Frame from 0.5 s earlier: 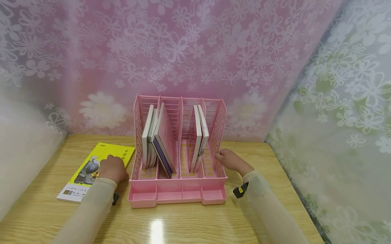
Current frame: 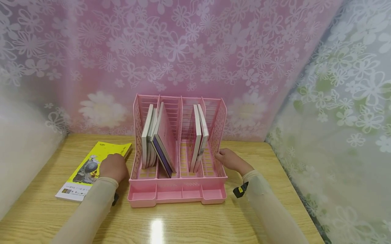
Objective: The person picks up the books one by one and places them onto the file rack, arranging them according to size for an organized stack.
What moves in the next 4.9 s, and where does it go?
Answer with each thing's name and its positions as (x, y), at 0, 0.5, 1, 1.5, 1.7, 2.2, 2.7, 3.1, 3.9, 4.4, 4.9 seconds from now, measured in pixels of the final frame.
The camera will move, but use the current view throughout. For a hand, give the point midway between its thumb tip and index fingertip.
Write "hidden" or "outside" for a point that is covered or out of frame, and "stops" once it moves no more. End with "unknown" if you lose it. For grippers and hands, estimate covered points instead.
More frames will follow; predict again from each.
yellow book with white bottom band: (95, 170) (94, 170) (92, 167) (108, 145) (107, 141) (108, 143) (106, 148) (104, 154) (109, 151) (107, 136) (99, 121)
left hand: (126, 168) (124, 169) (121, 165) (116, 151) (112, 145) (112, 137) (107, 146) (102, 155) (110, 142) (104, 133) (92, 126)

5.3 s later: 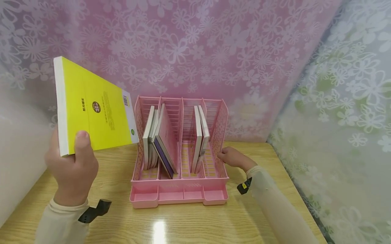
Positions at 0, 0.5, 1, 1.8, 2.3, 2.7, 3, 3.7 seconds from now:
yellow book with white bottom band: (98, 108) (105, 100) (165, 119) (185, 133) (187, 137) (187, 133) (186, 130) (193, 131)
left hand: (86, 126) (97, 129) (155, 143) (188, 141) (192, 141) (193, 135) (193, 129) (200, 133)

